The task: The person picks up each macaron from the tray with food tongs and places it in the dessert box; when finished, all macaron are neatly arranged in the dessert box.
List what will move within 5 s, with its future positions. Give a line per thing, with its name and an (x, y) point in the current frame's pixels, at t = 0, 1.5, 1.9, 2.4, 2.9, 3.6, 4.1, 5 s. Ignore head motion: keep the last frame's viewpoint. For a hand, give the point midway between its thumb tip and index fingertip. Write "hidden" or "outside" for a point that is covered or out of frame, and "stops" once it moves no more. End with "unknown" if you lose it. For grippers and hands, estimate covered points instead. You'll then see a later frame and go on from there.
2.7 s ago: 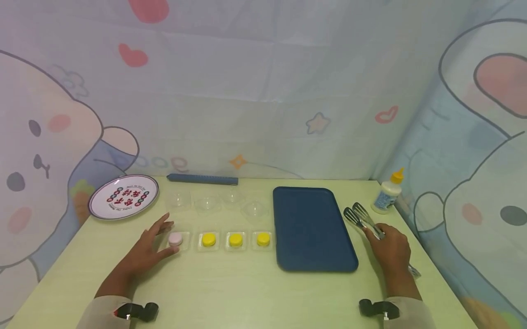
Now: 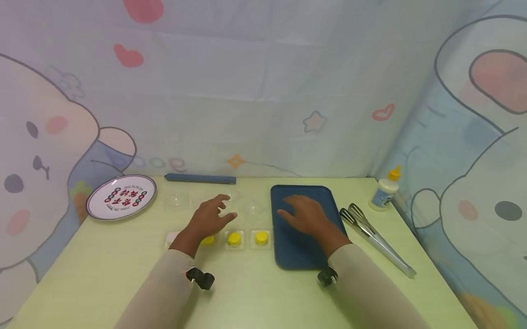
clear plastic dome lid: (253, 209) (254, 207) (256, 204) (257, 205) (258, 209) (261, 217) (262, 226) (261, 233)
left hand: (233, 204) (244, 194) (246, 198) (248, 200) (251, 203) (255, 213) (255, 223) (254, 229)
right hand: (279, 203) (263, 200) (264, 198) (263, 201) (264, 206) (267, 213) (266, 222) (265, 229)

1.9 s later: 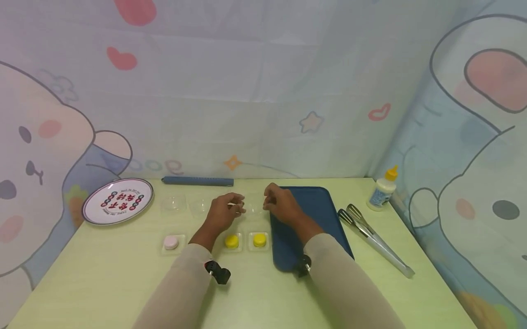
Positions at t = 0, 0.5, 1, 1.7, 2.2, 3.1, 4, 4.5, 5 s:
clear plastic dome lid: (254, 206) (255, 207) (256, 211) (259, 219) (260, 228) (259, 235) stops
left hand: (243, 200) (245, 202) (249, 205) (252, 215) (253, 225) (252, 231) stops
right hand: (262, 200) (261, 202) (262, 208) (264, 215) (264, 224) (263, 231) stops

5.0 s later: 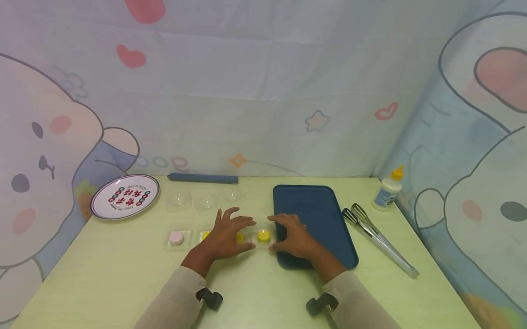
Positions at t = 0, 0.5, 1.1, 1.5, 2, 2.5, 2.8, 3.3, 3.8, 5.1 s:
left hand: (254, 230) (240, 218) (230, 205) (230, 198) stops
right hand: (266, 228) (262, 226) (253, 211) (249, 203) (243, 198) (241, 197) (240, 198) (240, 196) (246, 191) (246, 198)

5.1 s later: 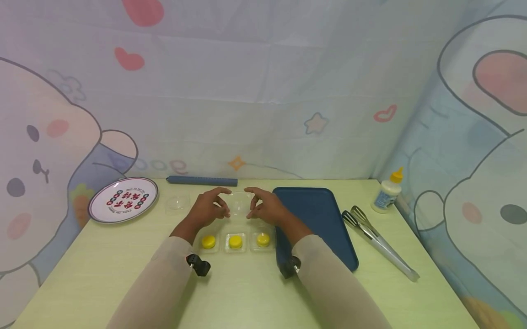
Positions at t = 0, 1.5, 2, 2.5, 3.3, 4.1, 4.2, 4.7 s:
clear plastic dome lid: (239, 204) (236, 215) (235, 223) (235, 230) (236, 236) stops
left hand: (231, 198) (227, 212) (229, 219) (229, 228) (230, 233) stops
right hand: (245, 201) (244, 210) (242, 219) (242, 227) (243, 233) stops

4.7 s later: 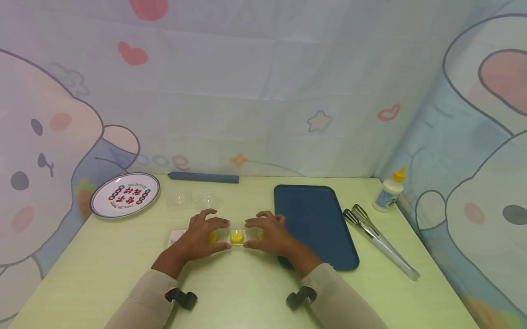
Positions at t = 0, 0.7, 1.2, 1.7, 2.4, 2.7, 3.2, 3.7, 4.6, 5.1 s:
left hand: (231, 232) (227, 224) (211, 211) (202, 203) (203, 199) (206, 198) (208, 199) stops
right hand: (244, 231) (242, 225) (240, 217) (236, 209) (227, 202) (223, 201) (222, 201) (220, 201) (226, 195) (229, 198)

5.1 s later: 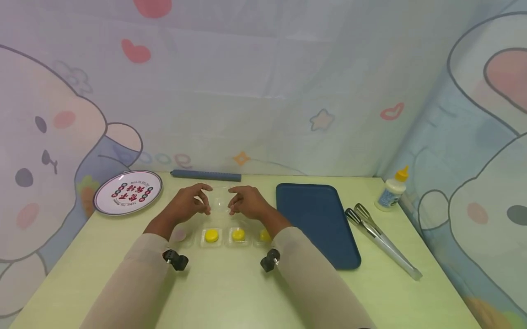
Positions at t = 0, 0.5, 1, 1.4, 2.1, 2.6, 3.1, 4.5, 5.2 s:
clear plastic dome lid: (219, 200) (219, 202) (217, 204) (216, 206) (213, 218) (211, 226) (211, 230) stops
left hand: (213, 197) (213, 196) (212, 196) (212, 202) (209, 215) (208, 223) (208, 227) (209, 228) (198, 217)
right hand: (231, 196) (226, 198) (226, 197) (225, 201) (221, 215) (220, 223) (219, 226) (220, 231) (219, 222)

